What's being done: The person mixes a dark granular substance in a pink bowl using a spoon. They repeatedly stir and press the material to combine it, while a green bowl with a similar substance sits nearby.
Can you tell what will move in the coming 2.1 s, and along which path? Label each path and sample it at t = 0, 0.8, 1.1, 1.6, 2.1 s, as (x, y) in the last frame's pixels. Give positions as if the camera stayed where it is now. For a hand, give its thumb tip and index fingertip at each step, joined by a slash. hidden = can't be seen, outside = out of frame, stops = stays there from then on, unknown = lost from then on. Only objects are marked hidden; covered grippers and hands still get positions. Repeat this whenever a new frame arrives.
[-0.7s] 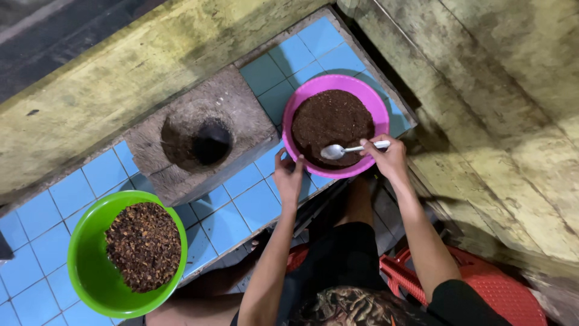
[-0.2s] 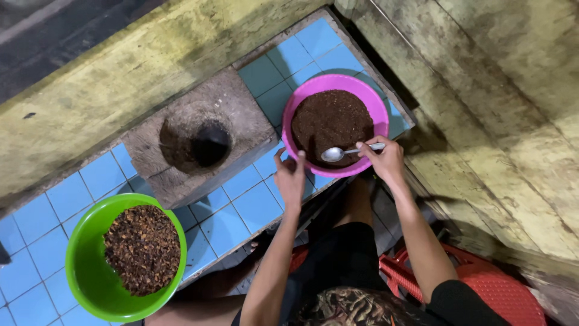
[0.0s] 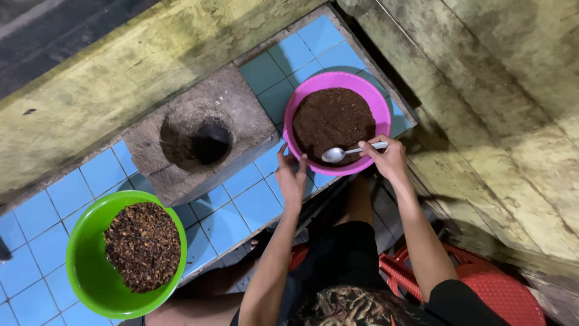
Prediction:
metal spoon: (352, 151) (355, 152) (357, 155) (359, 157) (363, 158)
left hand: (306, 156)/(288, 144) (310, 160)/(286, 146) (290, 151)/(277, 145) (293, 153)/(279, 150) (283, 153)/(276, 148)
right hand: (361, 145)/(364, 147) (363, 147)/(366, 147) (365, 149)/(370, 148) (369, 150)/(371, 150) (374, 151)/(375, 150)

